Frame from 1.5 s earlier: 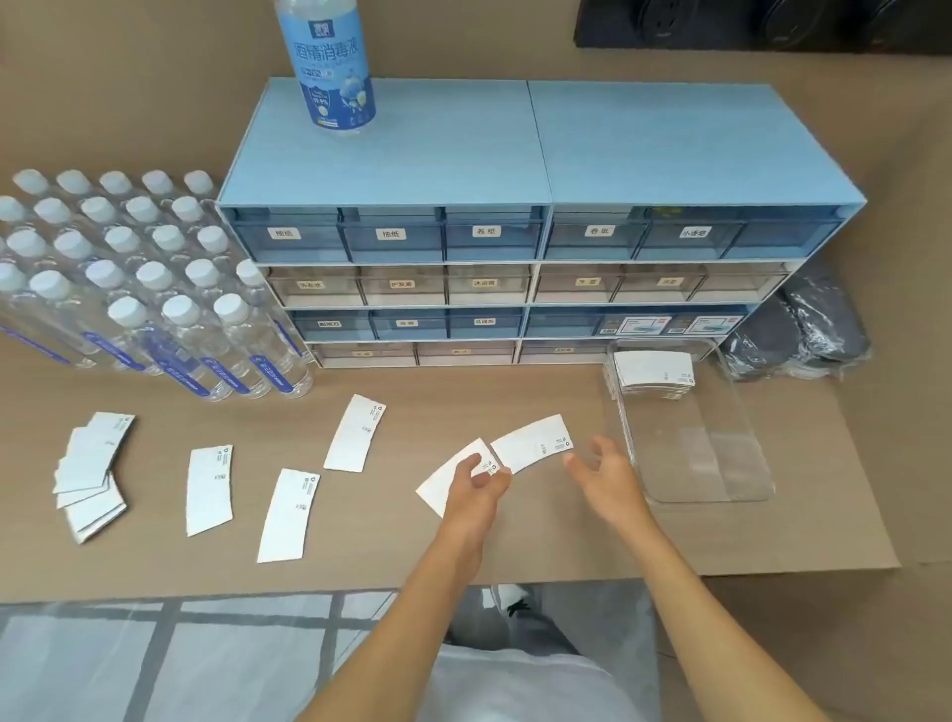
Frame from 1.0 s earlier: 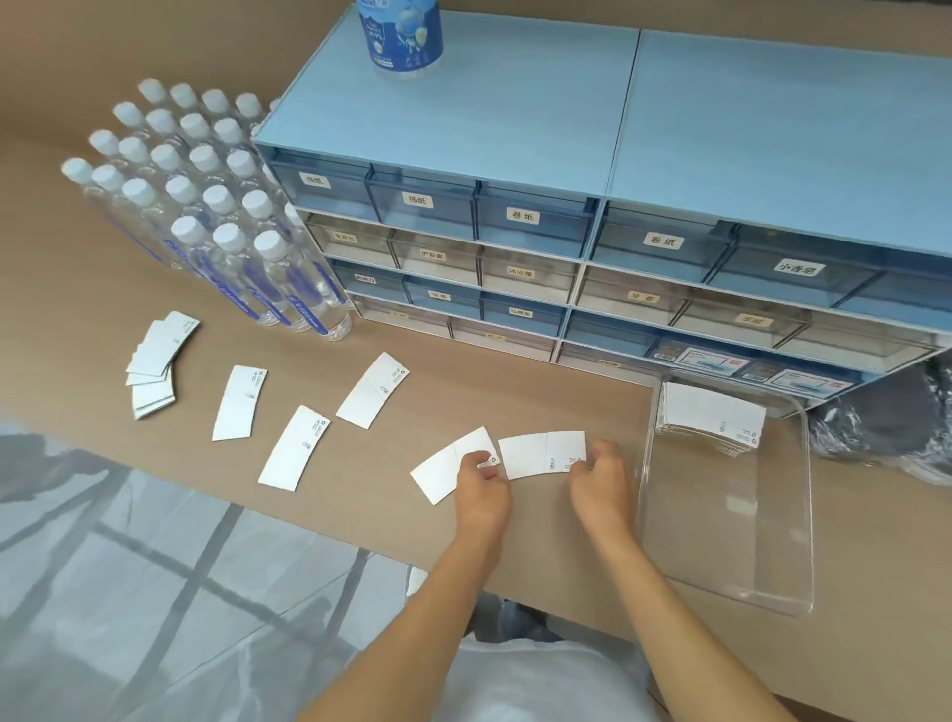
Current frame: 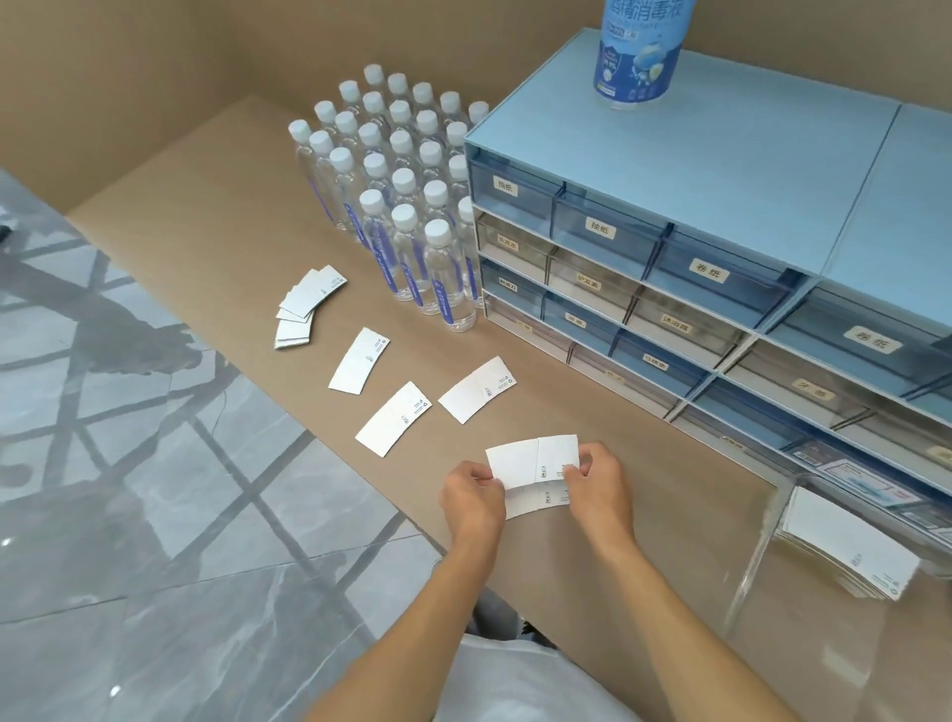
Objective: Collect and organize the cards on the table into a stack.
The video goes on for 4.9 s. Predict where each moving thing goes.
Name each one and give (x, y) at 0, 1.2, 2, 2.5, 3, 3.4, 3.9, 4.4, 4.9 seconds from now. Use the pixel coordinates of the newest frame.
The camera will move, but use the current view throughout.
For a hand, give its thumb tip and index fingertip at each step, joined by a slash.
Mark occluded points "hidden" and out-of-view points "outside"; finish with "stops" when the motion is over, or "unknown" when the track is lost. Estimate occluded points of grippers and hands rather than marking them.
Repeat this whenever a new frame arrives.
white curved card: (533, 459) (534, 472) (494, 428) (475, 392) (481, 388) (474, 387) (420, 417) (374, 409) (374, 404)
white curved card: (533, 497) (535, 502) (499, 457) (483, 415) (489, 410) (481, 409) (428, 441) hidden hidden
white curved card: (476, 389) (476, 389) (476, 389) (476, 389) (476, 389) (471, 378) (423, 402) hidden hidden
white curved card: (393, 418) (393, 418) (393, 418) (393, 418) (393, 418) (393, 418) (393, 418) (369, 399) hidden
left hand: (486, 491)/(496, 479) (495, 496)/(495, 488) (463, 453)/(459, 452) (450, 423)/(442, 422) (457, 417)/(446, 414) (446, 413)/(434, 407) (392, 441)/(388, 446) (352, 441)/(342, 445) (350, 429)/(346, 433)
right hand: (574, 471)/(568, 460) (569, 481)/(576, 476) (528, 426)/(535, 425) (506, 382)/(510, 383) (513, 380)/(517, 382) (501, 381)/(505, 367) (448, 410)/(446, 401) (399, 396)/(399, 395) (400, 394)/(400, 390)

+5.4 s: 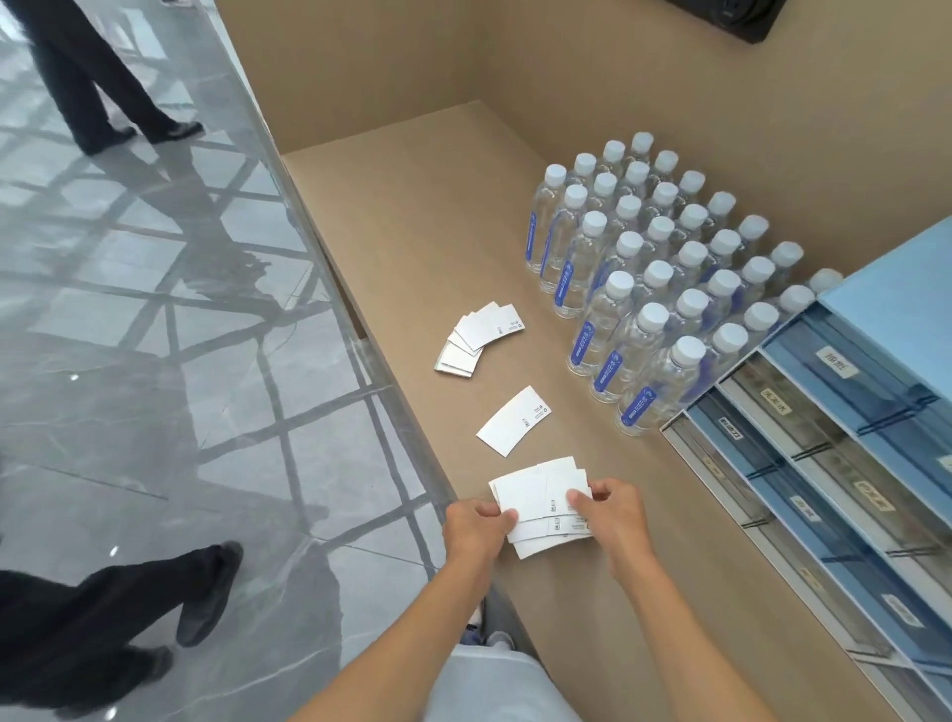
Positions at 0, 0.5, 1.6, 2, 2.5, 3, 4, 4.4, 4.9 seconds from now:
white curved card: (543, 494) (529, 460) (530, 410) (561, 406) (647, 483) (707, 614) (666, 640) (661, 641) (661, 649)
white curved card: (513, 420) (513, 420) (517, 378) hidden hidden hidden hidden hidden hidden
left hand: (513, 514)/(506, 519) (507, 483)/(499, 488) (501, 416)/(494, 418) (533, 397)/(529, 400) (623, 465)/(617, 468) (697, 605)/(689, 601) (644, 612)/(673, 603) (647, 621)/(671, 578) (670, 611)/(686, 623)
right hand: (569, 496)/(578, 499) (557, 455)/(569, 456) (552, 400)/(561, 395) (575, 412)/(578, 402) (662, 507)/(666, 500) (736, 665)/(735, 658) (692, 689)/(718, 671) (690, 688)/(733, 674) (724, 689)/(710, 661)

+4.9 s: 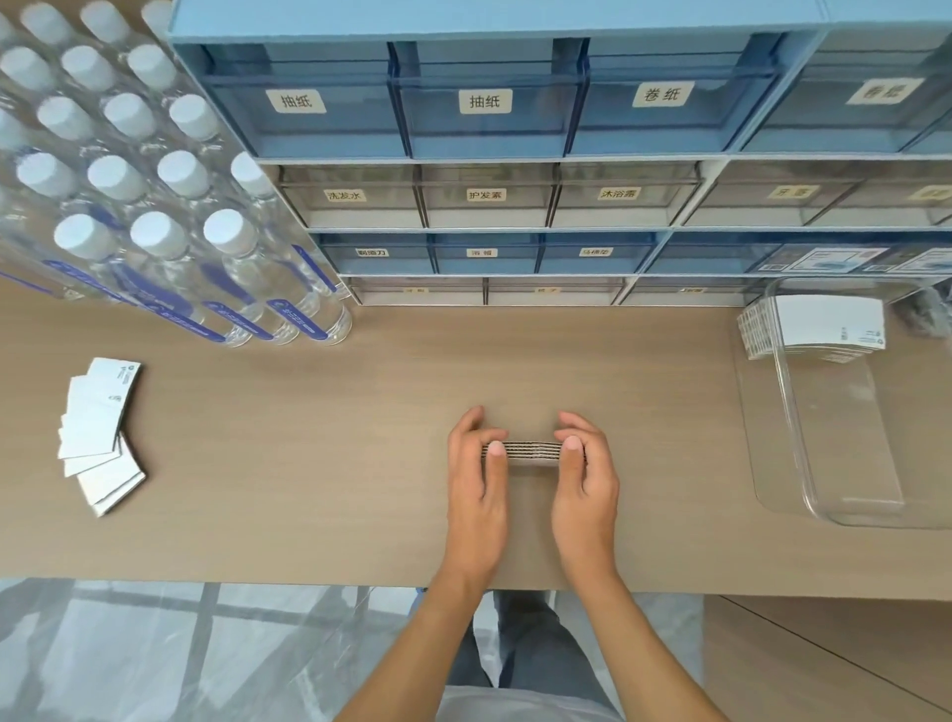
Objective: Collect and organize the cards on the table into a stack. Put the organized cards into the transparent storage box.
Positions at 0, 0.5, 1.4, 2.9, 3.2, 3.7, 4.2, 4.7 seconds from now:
white curved card: (533, 453) (530, 456) (529, 424) (530, 409) stops
stack of white cards: (98, 432) (98, 432) (98, 432) (98, 432) (98, 432) (98, 432) (92, 445) (92, 457)
left hand: (494, 444)/(513, 434) (492, 440)/(515, 445) (494, 427)/(473, 389) (248, 560)/(238, 538) (126, 611)/(114, 599) (59, 524)/(33, 532) (73, 509)/(47, 507) (67, 494)/(55, 501)
right hand: (575, 439)/(555, 429) (570, 442)/(546, 447) (551, 427)/(567, 401) (478, 403)/(460, 401) (310, 429)/(289, 435) (86, 377)/(111, 358) (87, 417)/(92, 384) (77, 444)/(81, 405)

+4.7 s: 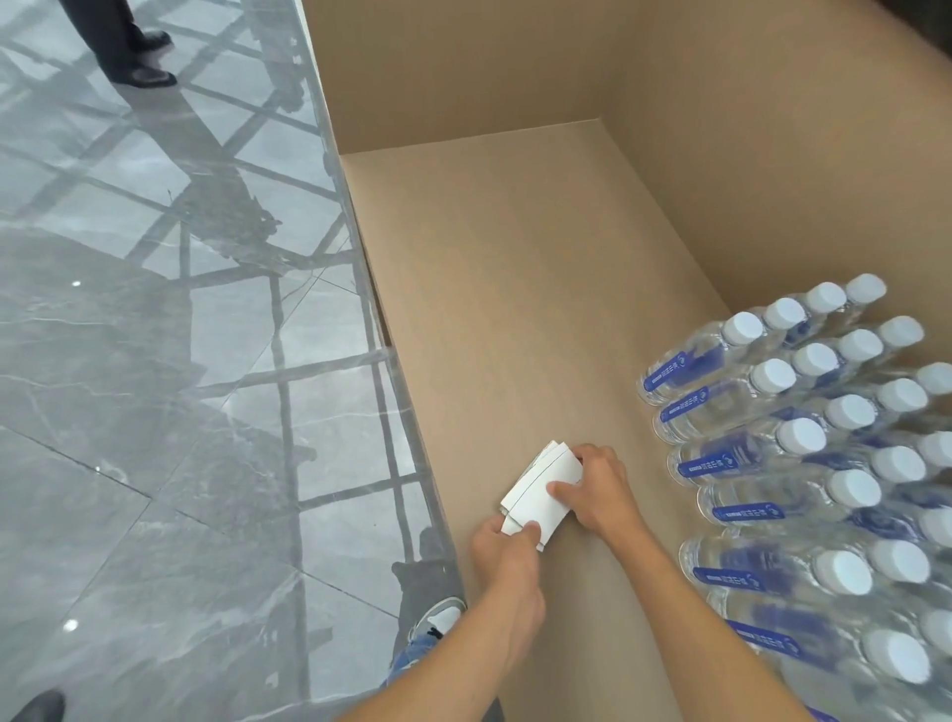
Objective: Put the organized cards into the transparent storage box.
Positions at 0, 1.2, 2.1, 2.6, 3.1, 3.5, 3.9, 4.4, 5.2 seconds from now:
stack of white cards: (541, 494) outside outside outside outside outside outside outside outside
left hand: (532, 527)/(521, 517) outside outside outside outside outside outside outside outside
right hand: (552, 485)/(571, 454) outside outside outside outside outside outside outside outside

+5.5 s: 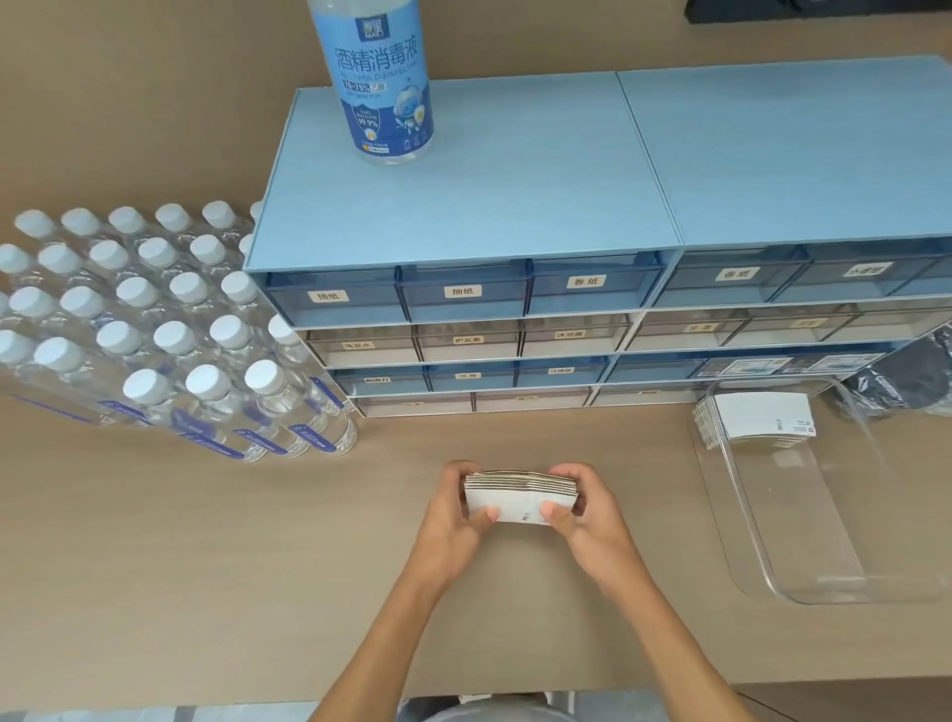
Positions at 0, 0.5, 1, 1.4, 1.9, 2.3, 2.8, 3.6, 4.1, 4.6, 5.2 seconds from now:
stack of white cards: (521, 497) (523, 526) (522, 530) (523, 532) (520, 531) (521, 532) (527, 534) (577, 471) (681, 465) (846, 444) (811, 475)
left hand: (491, 510)/(484, 473) (511, 532)/(494, 492) (485, 508)/(494, 487) (485, 510)/(495, 490) (481, 507)/(501, 515) (512, 517)/(514, 515) (521, 540)/(520, 516) (572, 498)/(558, 466) (664, 484)/(647, 463) (836, 457)/(815, 458) (831, 481)/(843, 507)
right hand: (543, 508)/(546, 475) (555, 504)/(542, 499) (556, 506)/(546, 486) (556, 505)/(553, 482) (559, 503)/(538, 517) (564, 506)/(543, 518) (530, 556)/(537, 520) (591, 479)/(590, 456) (704, 485)/(698, 463) (865, 456)/(864, 454) (805, 484)/(799, 511)

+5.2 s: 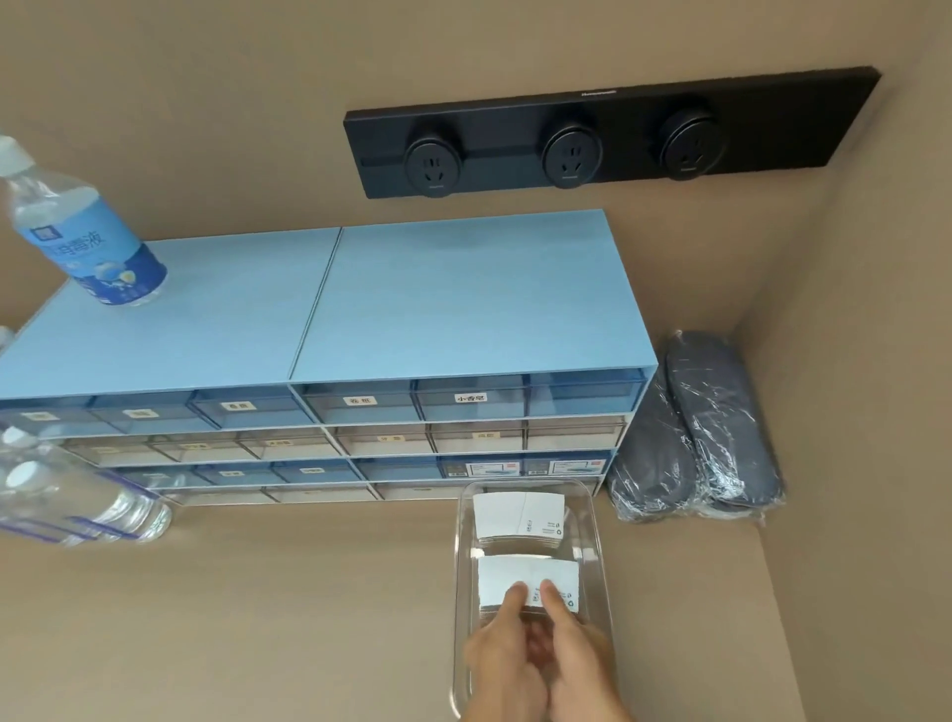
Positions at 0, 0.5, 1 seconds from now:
stack of white cards: (528, 581) (519, 563) (519, 563)
left hand: (529, 589)/(542, 617) (522, 570)/(523, 597) (517, 569)/(532, 601)
right hand: (530, 589)/(521, 618) (523, 575)/(512, 602) (525, 573)/(514, 599)

